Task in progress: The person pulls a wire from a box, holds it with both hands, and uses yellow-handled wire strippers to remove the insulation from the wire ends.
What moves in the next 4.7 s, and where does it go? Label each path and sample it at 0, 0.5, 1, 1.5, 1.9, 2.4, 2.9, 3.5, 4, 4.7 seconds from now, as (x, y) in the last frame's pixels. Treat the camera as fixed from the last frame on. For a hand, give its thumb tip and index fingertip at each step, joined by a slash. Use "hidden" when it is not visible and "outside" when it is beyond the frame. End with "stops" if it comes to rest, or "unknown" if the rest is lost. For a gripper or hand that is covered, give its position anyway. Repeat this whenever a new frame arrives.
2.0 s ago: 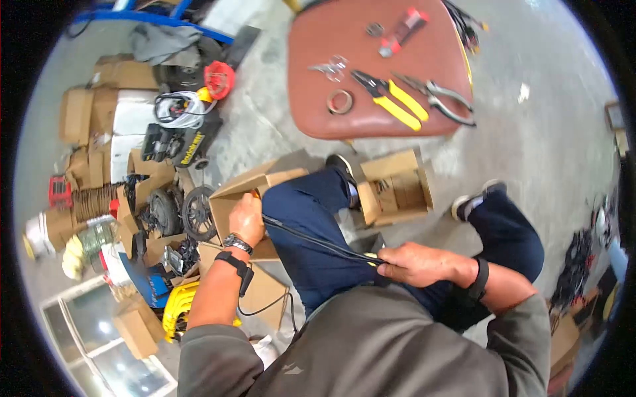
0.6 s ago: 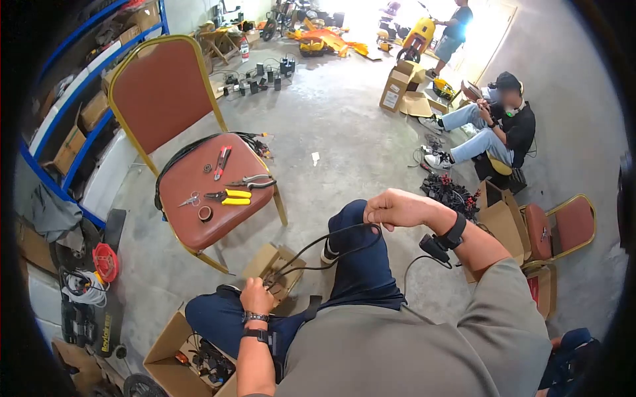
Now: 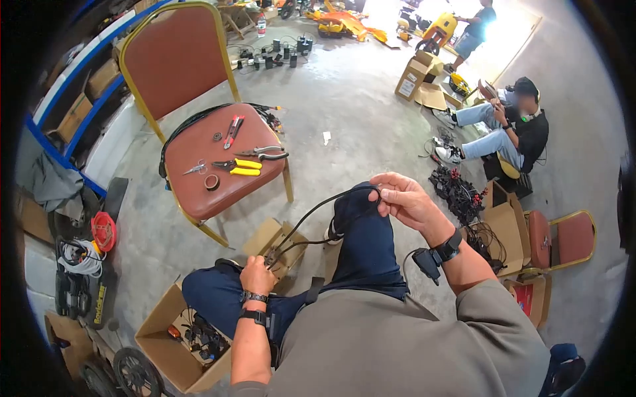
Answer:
black cable with connectors: (328, 201) (310, 206) (262, 214) (260, 236) (266, 245) (272, 253) (281, 265) (279, 248) (274, 255) (276, 244)
left hand: (266, 268)/(263, 265) (268, 266)/(264, 265) (276, 269)/(255, 250) (253, 244)/(253, 229) (261, 247)/(262, 244) (271, 261)/(271, 261) (277, 268)/(283, 266) (277, 254)/(281, 254) (276, 257)/(277, 256) (280, 251)/(281, 250)
right hand: (384, 191)/(373, 181) (361, 191)/(351, 173) (277, 216)/(260, 202) (266, 230)/(244, 216) (269, 236)/(247, 225) (278, 252)/(261, 243) (285, 257)/(270, 248) (368, 166)/(363, 159) (281, 195)/(278, 190) (251, 171)/(242, 163)

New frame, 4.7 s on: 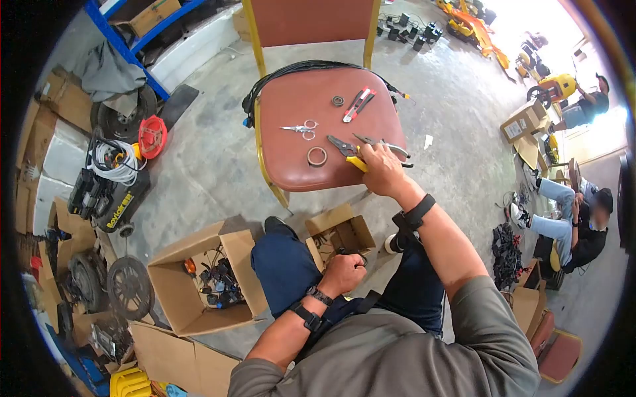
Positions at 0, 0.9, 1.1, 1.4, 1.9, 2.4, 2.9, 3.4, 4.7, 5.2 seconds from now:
black cable with connectors: (360, 256) (347, 262) (347, 263) (346, 267) (346, 269) (348, 269) (352, 271) (353, 273) (358, 277) (368, 271)
yellow-handled wire strippers: (352, 154) (380, 281) (374, 281) (371, 283) (370, 283) (370, 281) (368, 281) (368, 281) (368, 281) (377, 279)
left hand: (362, 267)/(361, 264) (345, 265)/(346, 267) (343, 266)/(344, 268) (344, 269)/(345, 271) (342, 271)/(343, 271) (346, 272)/(347, 274) (351, 274)/(350, 277) (351, 275)/(350, 277) (356, 280)/(354, 279) (372, 275)/(370, 258)
right hand: (371, 168)/(363, 153) (385, 296)/(379, 293) (382, 296)/(377, 293) (380, 297)/(375, 293) (377, 298)/(372, 292) (376, 295)/(371, 286) (375, 294)/(367, 279) (375, 296)/(368, 280) (372, 299)/(370, 289) (380, 294)/(374, 289)

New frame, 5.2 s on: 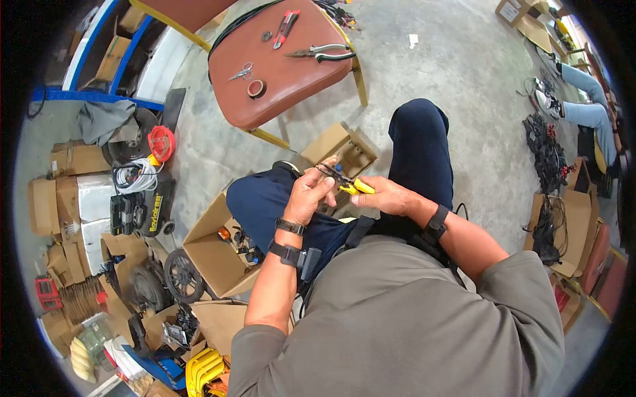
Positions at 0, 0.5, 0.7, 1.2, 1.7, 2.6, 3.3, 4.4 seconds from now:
left hand: (333, 179)/(334, 163) (337, 185)/(339, 173) (338, 186)/(339, 179) (339, 185)/(341, 176) (335, 186)/(335, 183) (337, 193)/(334, 178) (337, 193)/(334, 176) (332, 184)/(330, 176)

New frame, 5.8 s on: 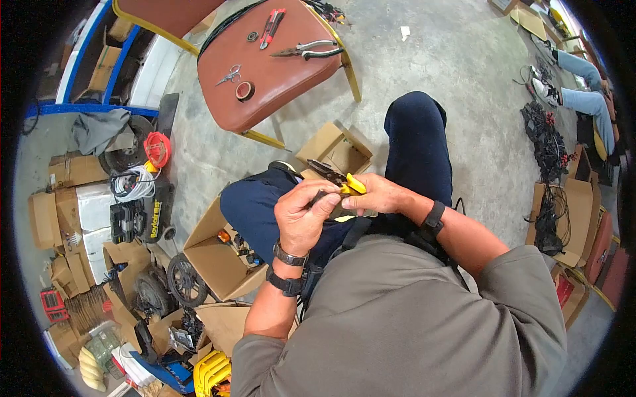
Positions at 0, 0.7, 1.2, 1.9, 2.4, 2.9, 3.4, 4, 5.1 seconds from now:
black cable with connectors: (318, 198) (302, 193) (299, 195) (314, 186) (325, 187) (317, 185) (308, 186) (314, 190) (304, 188)
yellow-handled wire strippers: (344, 183) (344, 186) (347, 188) (346, 182) (349, 172) (353, 173) (353, 176) (349, 182) (352, 175)
left hand: (334, 196)/(333, 190) (321, 185)/(318, 185) (304, 180)/(301, 178) (280, 172)/(287, 176) (306, 191)/(306, 194) (315, 188)/(315, 179) (321, 185)/(325, 182) (307, 178)/(310, 190) (290, 175)/(293, 175)
right hand: (343, 203)/(344, 200) (345, 202)/(350, 204) (347, 207)/(350, 207) (347, 199)/(350, 193) (350, 188)/(356, 179) (349, 189)/(352, 186) (350, 198)/(349, 192) (349, 203)/(343, 195) (347, 198)/(344, 194)

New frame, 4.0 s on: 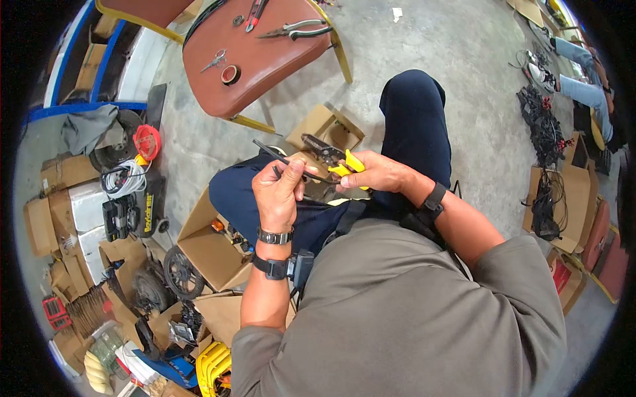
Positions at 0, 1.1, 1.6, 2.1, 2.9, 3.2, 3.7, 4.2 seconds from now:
black cable with connectors: (303, 173) (293, 171) (293, 169) (284, 160) (282, 157) (282, 163) (287, 168) (255, 166)
yellow-handled wire strippers: (341, 163) (344, 156) (342, 160) (346, 154) stops
left hand: (295, 160)/(299, 173) (277, 157)/(281, 157) (316, 182)/(314, 167) (304, 160)/(305, 157) (294, 154)/(293, 153) (300, 161)/(298, 158) (303, 170)/(305, 173) (220, 159)/(235, 162)
right hand: (342, 185)/(335, 178) (339, 180)/(336, 176) (339, 181)/(337, 179) (340, 177)/(342, 172) (339, 172)/(338, 162) (339, 174)/(339, 162) (339, 177)/(341, 167) (341, 179)/(339, 169)

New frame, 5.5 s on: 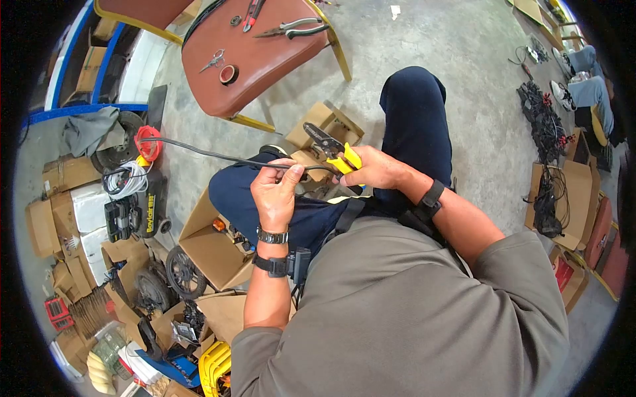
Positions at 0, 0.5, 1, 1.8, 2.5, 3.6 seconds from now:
black cable with connectors: (260, 164) (264, 160) (265, 155) (283, 157) (251, 170) (255, 194)
yellow-handled wire strippers: (341, 156) (337, 158) (337, 164) (335, 182) (340, 176) (346, 171)
left hand: (299, 167)/(295, 163) (299, 164)/(295, 163) (303, 165)/(300, 163) (310, 163)/(308, 168) (214, 159)/(223, 155) (161, 221)/(169, 203)
right hand: (344, 184)/(334, 171) (342, 184)/(331, 178) (342, 191)/(338, 185) (345, 199)/(341, 192) (341, 194)/(349, 187) (348, 185)/(357, 177)

